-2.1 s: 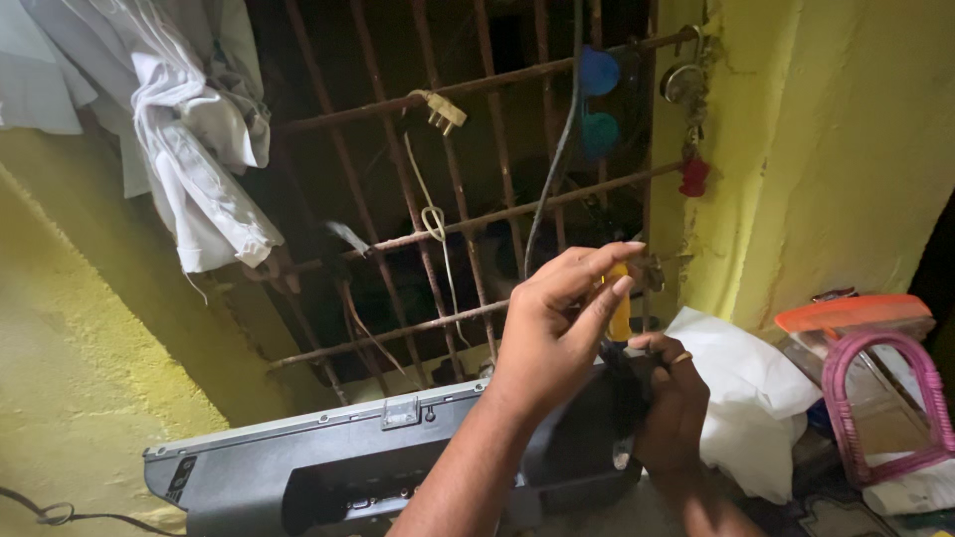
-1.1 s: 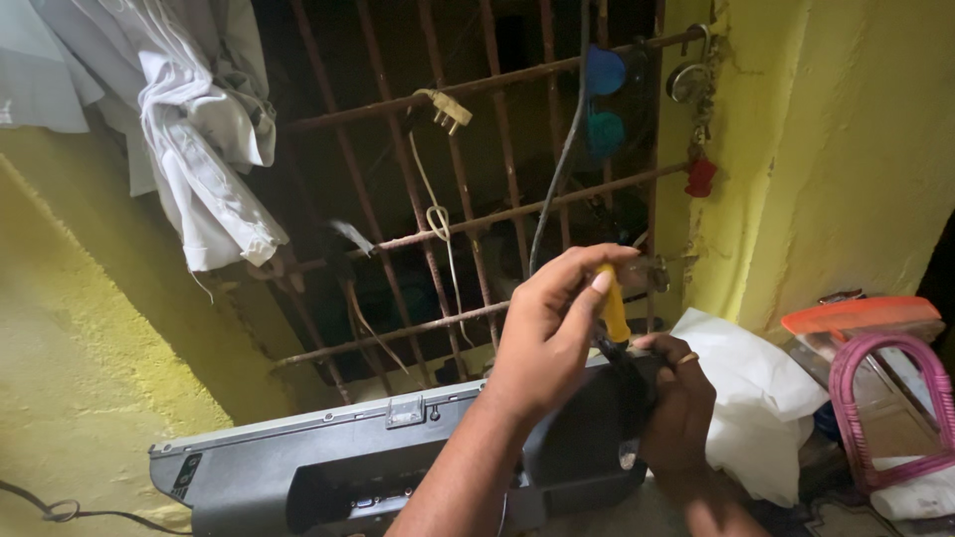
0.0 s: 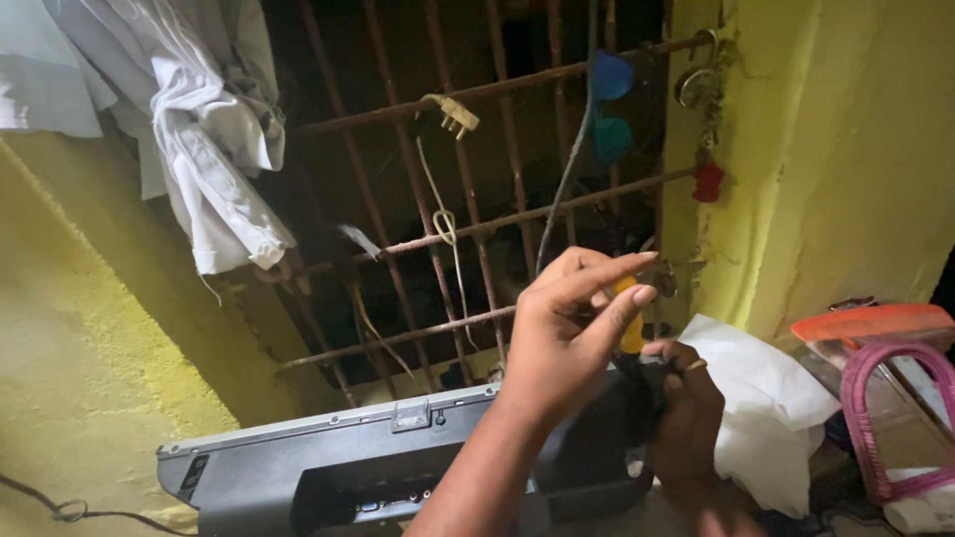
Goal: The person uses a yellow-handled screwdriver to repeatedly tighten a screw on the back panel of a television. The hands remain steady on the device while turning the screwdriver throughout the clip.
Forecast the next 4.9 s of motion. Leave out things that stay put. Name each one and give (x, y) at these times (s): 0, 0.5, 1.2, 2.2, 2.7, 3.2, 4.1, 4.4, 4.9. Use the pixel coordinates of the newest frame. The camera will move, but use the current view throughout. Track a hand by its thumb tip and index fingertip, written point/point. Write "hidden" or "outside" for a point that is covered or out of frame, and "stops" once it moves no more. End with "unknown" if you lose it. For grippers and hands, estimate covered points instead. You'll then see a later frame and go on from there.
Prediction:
left hand: (646, 299)/(649, 258) (642, 292)/(646, 268) (637, 291)/(640, 262) (646, 296)/(647, 251) (646, 298)/(651, 267) (627, 284)/(651, 269) (633, 284)/(649, 260) (635, 296)/(635, 270) (611, 285)/(630, 248)

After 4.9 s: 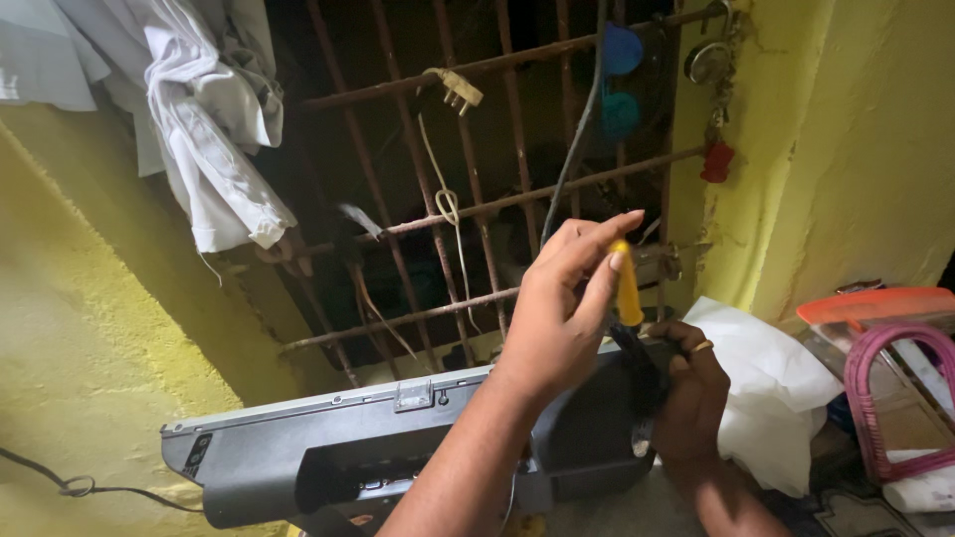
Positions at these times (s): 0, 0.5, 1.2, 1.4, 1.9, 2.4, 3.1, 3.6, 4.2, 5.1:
yellow-handled screwdriver: (630, 303) (632, 310) (635, 309) (642, 311) (632, 313) (632, 305) (635, 308) (634, 307) (633, 313) (652, 313)
left hand: (618, 261)/(639, 224) (652, 272)/(649, 245) (653, 274)/(656, 231) (658, 273)/(668, 229) (643, 270)/(644, 254) (631, 270)/(643, 245) (639, 261)/(660, 240) (637, 267)/(652, 238) (652, 273)/(653, 231) (667, 279)/(681, 240)

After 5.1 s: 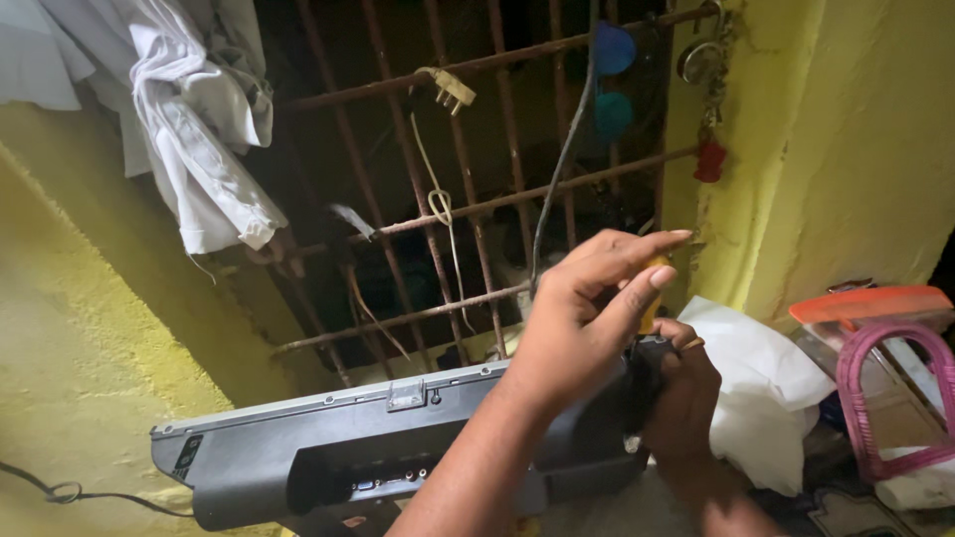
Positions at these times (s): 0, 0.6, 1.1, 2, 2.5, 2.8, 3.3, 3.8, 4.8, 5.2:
yellow-handled screwdriver: (649, 315) (635, 310) (636, 313) (631, 304) (632, 317) (632, 307) (620, 307) (625, 308) (620, 313) (630, 312)
left hand: (664, 281)/(678, 241) (654, 273)/(648, 227) (646, 270)/(657, 253) (627, 258)/(654, 242) (653, 280)/(654, 256) (640, 264)/(654, 229) (627, 269)/(632, 251) (634, 267)/(651, 243) (631, 270)/(638, 243) (647, 274)/(645, 216)

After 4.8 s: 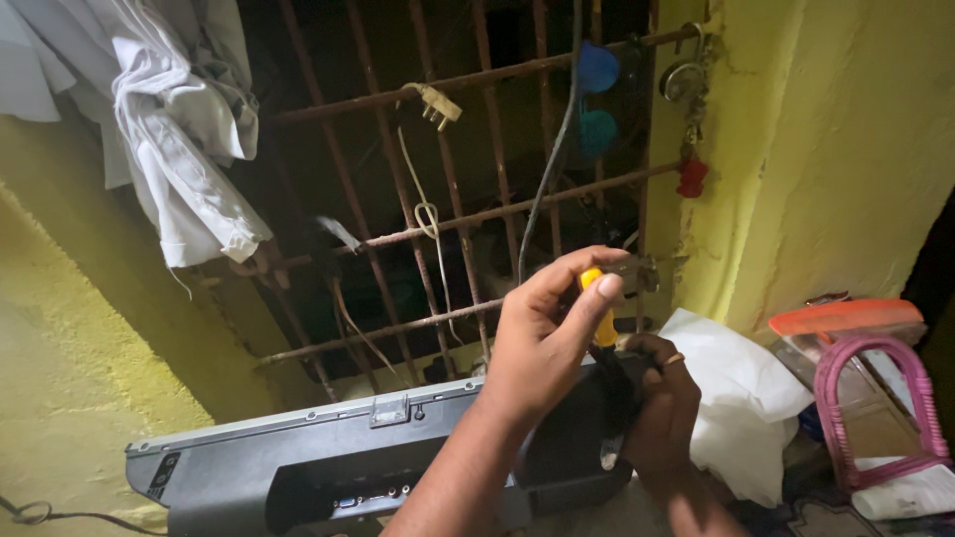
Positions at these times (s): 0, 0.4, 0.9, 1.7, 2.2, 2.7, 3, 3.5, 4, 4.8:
yellow-handled screwdriver: (603, 328) (612, 327) (615, 317) (626, 308) (617, 307) (620, 320) (639, 319) (641, 320) (624, 324) (616, 324)
left hand: (613, 286)/(620, 259) (628, 290)/(626, 232) (619, 297)/(623, 271) (631, 324)/(633, 303) (626, 324)/(629, 297) (569, 299)/(577, 306) (568, 302)/(573, 313) (571, 369)/(564, 369) (600, 437)/(592, 403) (594, 429)/(588, 395)
right hand: (656, 370)/(631, 346) (657, 375)/(634, 345) (660, 372)/(635, 345) (654, 374)/(637, 340) (623, 280)/(614, 241) (618, 298)/(622, 248) (653, 306)/(658, 243) (655, 311)/(667, 244) (624, 319)/(638, 259) (630, 290)/(618, 254)

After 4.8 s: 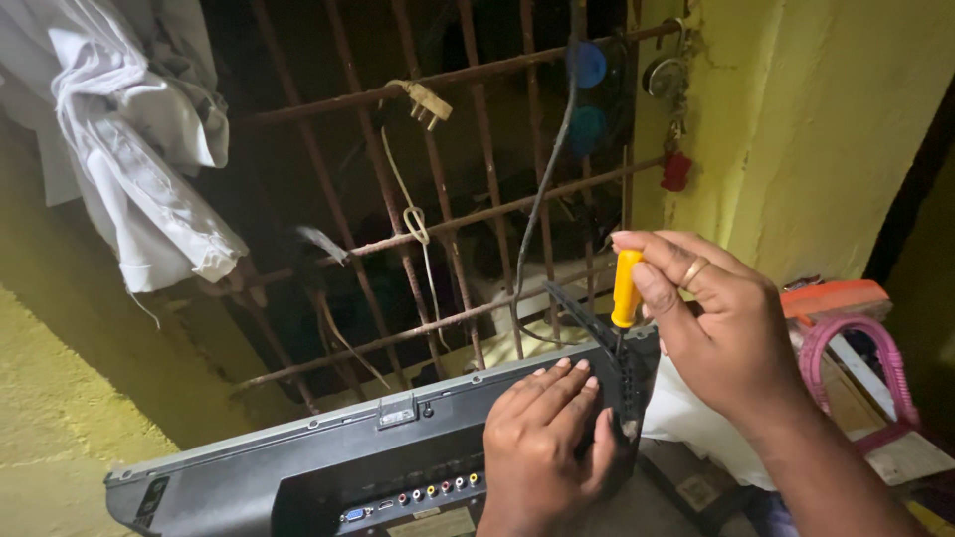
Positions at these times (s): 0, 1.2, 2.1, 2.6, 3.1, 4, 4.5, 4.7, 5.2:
right hand: (638, 272)/(623, 237) (605, 266)/(612, 234) (609, 263)/(610, 239) (617, 252)/(626, 238) (622, 250)/(610, 232) (618, 253)/(605, 240) (607, 264)/(613, 248) (628, 251)/(607, 238) (606, 253)/(623, 232)

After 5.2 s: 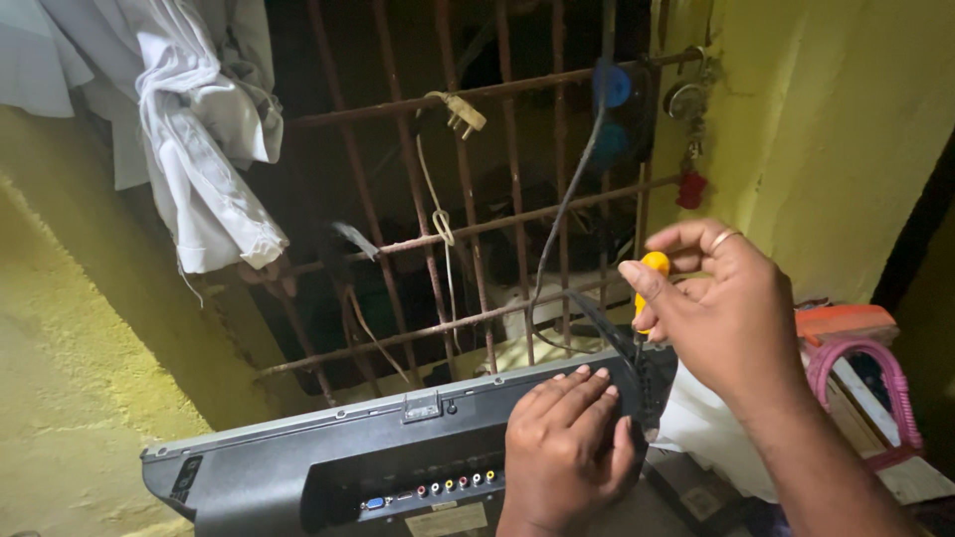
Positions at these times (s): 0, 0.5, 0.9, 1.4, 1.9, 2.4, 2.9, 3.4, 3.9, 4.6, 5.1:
right hand: (631, 264)/(648, 244) (653, 262)/(642, 247) (637, 271)/(651, 227) (650, 270)/(648, 249) (651, 263)/(633, 241) (628, 264)/(637, 239) (636, 280)/(627, 256) (645, 272)/(649, 243) (646, 268)/(665, 247) (647, 267)/(639, 240) (647, 267)/(635, 238)

